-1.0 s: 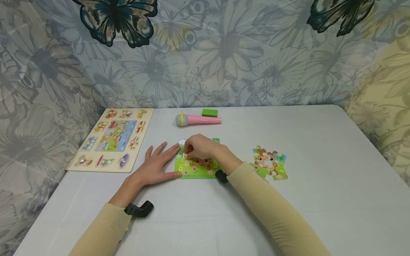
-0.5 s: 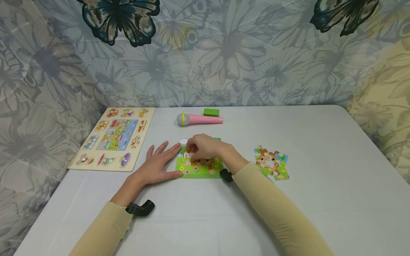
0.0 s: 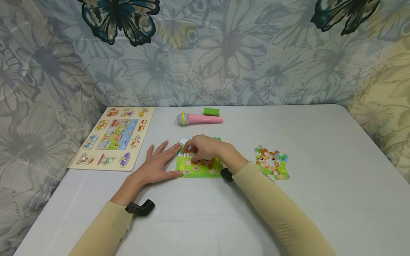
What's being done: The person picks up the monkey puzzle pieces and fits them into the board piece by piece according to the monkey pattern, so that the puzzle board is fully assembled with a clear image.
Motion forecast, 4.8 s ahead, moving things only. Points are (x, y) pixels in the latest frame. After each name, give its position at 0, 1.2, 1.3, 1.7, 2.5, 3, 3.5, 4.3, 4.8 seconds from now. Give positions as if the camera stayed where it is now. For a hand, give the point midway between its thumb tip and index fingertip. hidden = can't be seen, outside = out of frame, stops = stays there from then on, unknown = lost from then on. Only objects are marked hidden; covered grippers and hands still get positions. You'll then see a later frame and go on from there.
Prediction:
right hand: (192, 159) (201, 150) (205, 149) (224, 148) (257, 150) (266, 152) (266, 153) (270, 148) (271, 146)

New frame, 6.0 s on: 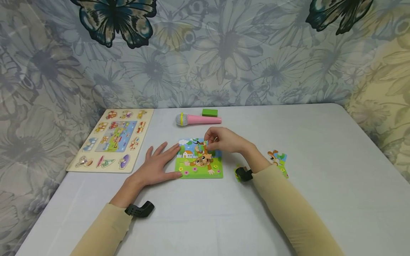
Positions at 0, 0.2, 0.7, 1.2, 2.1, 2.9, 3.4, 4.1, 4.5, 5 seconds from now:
right hand: (212, 145) (209, 147) (206, 150) (203, 151) (201, 157) (209, 153) (229, 148) (265, 144) (277, 148) (281, 153)

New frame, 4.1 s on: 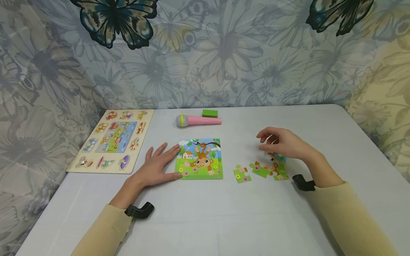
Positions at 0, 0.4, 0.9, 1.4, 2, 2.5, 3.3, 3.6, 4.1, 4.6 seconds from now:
puzzle piece with monkey ear: (278, 158) (278, 158) (278, 158) (278, 156) (278, 156) (279, 154) (254, 155) (237, 154) (218, 154) (211, 155)
right hand: (265, 145) (277, 149) (282, 154) (283, 158) (284, 157) (287, 152) (261, 151) (244, 150) (225, 150) (217, 154)

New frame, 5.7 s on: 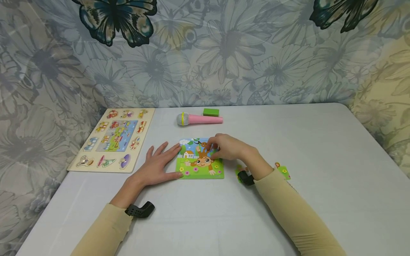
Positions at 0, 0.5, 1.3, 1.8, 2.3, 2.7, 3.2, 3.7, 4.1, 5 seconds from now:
right hand: (214, 156) (213, 159) (213, 160) (212, 160) (214, 157) (227, 151) (245, 161) (247, 169) (247, 173) (249, 171)

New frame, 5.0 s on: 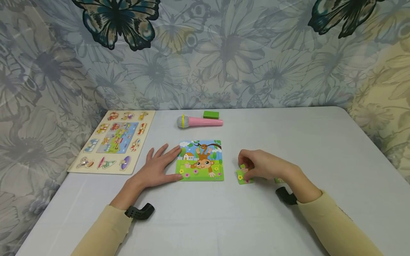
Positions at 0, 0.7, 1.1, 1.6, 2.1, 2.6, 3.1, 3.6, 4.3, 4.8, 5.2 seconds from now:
green flowered corner puzzle piece: (244, 175) (243, 176) (234, 172) (213, 162) (196, 163) (187, 167) (186, 170) stops
right hand: (249, 173) (249, 170) (240, 165) (221, 156) (203, 156) (193, 160) (190, 165) (190, 169) (204, 161) (238, 161) (254, 166)

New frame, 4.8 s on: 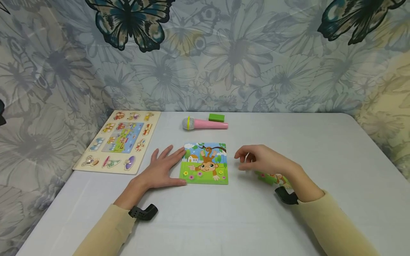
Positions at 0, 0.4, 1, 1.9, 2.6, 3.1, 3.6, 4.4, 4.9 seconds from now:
green puzzle piece with pink flower: (267, 178) (267, 178) (266, 177) (265, 177) (265, 177) (265, 178) (252, 179) (218, 168) (206, 170)
right hand: (243, 165) (260, 170) (270, 174) (271, 179) (270, 177) (270, 174) (258, 173) (222, 163) (210, 166)

